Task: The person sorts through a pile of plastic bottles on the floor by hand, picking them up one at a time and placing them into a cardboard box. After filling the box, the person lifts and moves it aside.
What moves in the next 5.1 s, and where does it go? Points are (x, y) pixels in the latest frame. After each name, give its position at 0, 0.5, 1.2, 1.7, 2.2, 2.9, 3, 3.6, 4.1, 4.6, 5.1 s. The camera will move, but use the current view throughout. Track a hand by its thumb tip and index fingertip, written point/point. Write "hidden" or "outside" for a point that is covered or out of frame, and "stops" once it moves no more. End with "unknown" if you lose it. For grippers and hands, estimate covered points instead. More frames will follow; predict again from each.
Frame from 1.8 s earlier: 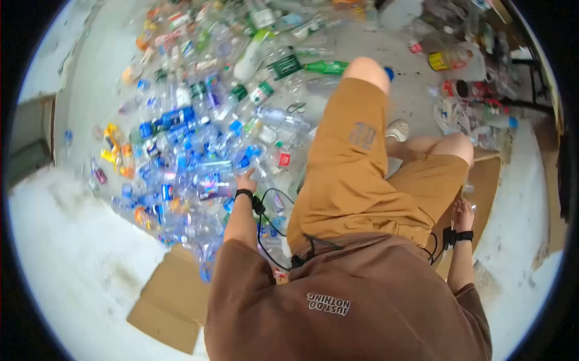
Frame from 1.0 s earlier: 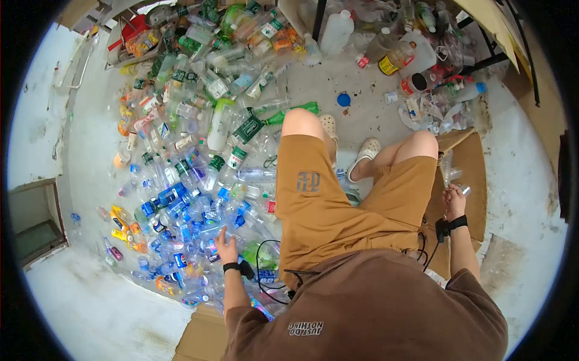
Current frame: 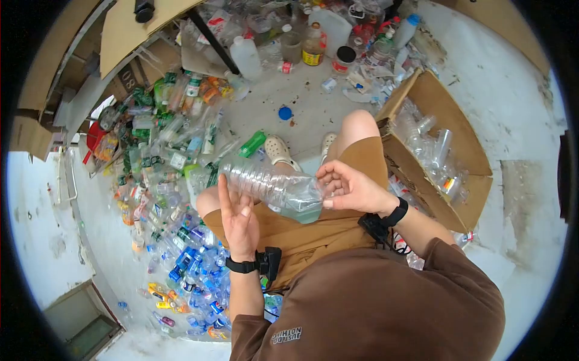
large clear ribbed bottle: (271, 188) (415, 118) (410, 133) stops
clear bottle with red label: (263, 238) (263, 238) (263, 238) (263, 238) (263, 238) (263, 238) (263, 238) (264, 243) (247, 282) (254, 292) (260, 302)
left hand: (248, 209)/(223, 176) (195, 222)/(175, 213) (226, 261)/(219, 260) (237, 240)/(228, 232) (242, 251)/(239, 242) (270, 269)/(268, 267) (260, 257)/(257, 252) (257, 248)/(255, 238) (244, 286)/(238, 281) (253, 299)/(240, 301) (255, 283)/(241, 282)
right hand: (327, 202)/(319, 178) (434, 141)/(435, 136) (425, 155)/(425, 155) (420, 161)/(423, 161) (417, 162)/(420, 161) (414, 163)/(418, 161) (414, 165)/(418, 162) (414, 172)/(418, 168) (415, 172)/(419, 169) (417, 170)/(424, 166) (415, 163)/(421, 161)

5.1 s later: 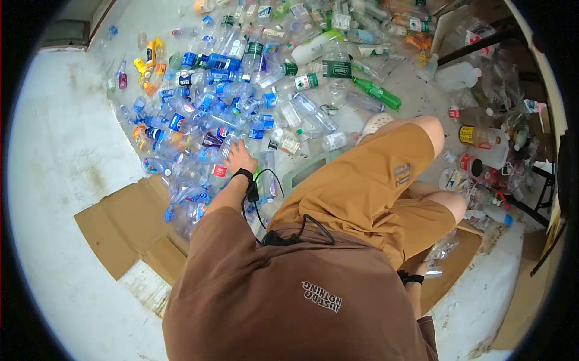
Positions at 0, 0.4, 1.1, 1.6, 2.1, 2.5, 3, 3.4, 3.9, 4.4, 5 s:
clear unlabeled bottle: hidden hidden hidden hidden hidden hidden (392, 33) (394, 41) (430, 211) (444, 260) (428, 260)
left hand: (249, 159)/(241, 141) (260, 153)/(253, 134) (260, 147)/(251, 129) (258, 145)/(250, 127) (295, 100)/(295, 92) (377, 44)/(382, 33) (386, 32)/(382, 23) (374, 24)/(375, 19) (445, 203)/(457, 193) (417, 138)/(421, 119) (388, 108)/(387, 95)
right hand: (417, 259)/(418, 263) (423, 257)/(421, 260) (425, 260)/(422, 260) (425, 262)/(423, 261) (423, 263)/(419, 262) (421, 262)/(418, 265) (419, 261)/(415, 266) (418, 264)/(414, 265) (458, 262)/(465, 230) (446, 278)/(445, 274) (419, 300)/(412, 298)

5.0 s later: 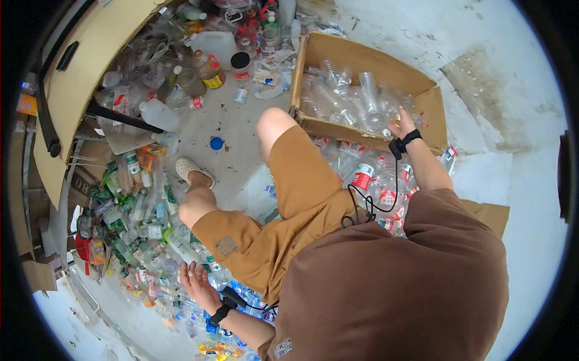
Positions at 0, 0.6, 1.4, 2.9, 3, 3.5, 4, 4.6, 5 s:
left hand: (189, 273)/(184, 264) (188, 296)/(184, 290) (224, 323)/(225, 321) unknown
right hand: (399, 107)/(400, 111) (350, 115)/(346, 114) (373, 122)/(370, 124) unknown

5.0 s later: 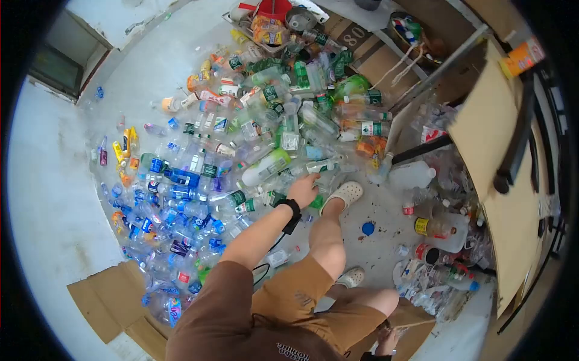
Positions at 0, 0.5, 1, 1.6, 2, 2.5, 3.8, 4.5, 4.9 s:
clear bottle with dark neck ring: hidden hidden hidden (353, 348) (409, 340) outside hidden hidden hidden

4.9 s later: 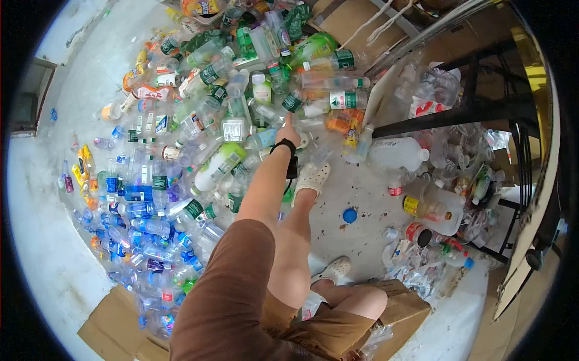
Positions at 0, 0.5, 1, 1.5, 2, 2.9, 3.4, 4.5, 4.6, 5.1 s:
clear bottle with white neck ring: (273, 117) (254, 200) outside outside outside outside hidden hidden hidden hidden
clear bottle with white and blue label: hidden hidden hidden hidden hidden hidden hidden (316, 158) (315, 159) (328, 257)
left hand: (293, 136)/(288, 112) (246, 231)/(261, 206) outside outside outside/(303, 355) (273, 348)/(293, 341) (253, 332)/(270, 325) (309, 170)/(299, 160) (307, 171)/(298, 161) (260, 263)/(266, 261)
right hand: (358, 350)/(355, 349) (364, 339)/(362, 340) outside outside outside outside (360, 353)/(359, 348) (350, 356)/(346, 360) (349, 356)/(345, 359) (374, 341)/(371, 339)

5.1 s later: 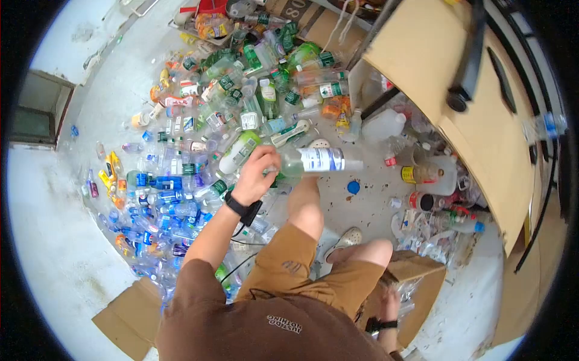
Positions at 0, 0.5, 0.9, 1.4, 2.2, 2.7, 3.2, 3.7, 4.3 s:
clear bottle with white and blue label: (318, 161) (351, 287) (291, 208) (239, 190) hidden hidden hidden hidden hidden
left hand: (274, 172)/(277, 165) (294, 288)/(303, 291) (260, 242)/(255, 232) (235, 198)/(234, 197) (245, 141)/(235, 137) (241, 215)/(240, 215) (273, 182)/(271, 175) (313, 117)/(311, 106) (306, 125)/(304, 117)
right hand: (390, 291)/(387, 290) (384, 306)/(389, 281) (381, 301)/(383, 287) (375, 284)/(374, 277) (378, 273)/(374, 269) (378, 277)/(374, 273) (379, 273)/(374, 271) (386, 280)/(382, 280) (388, 282)/(383, 279)

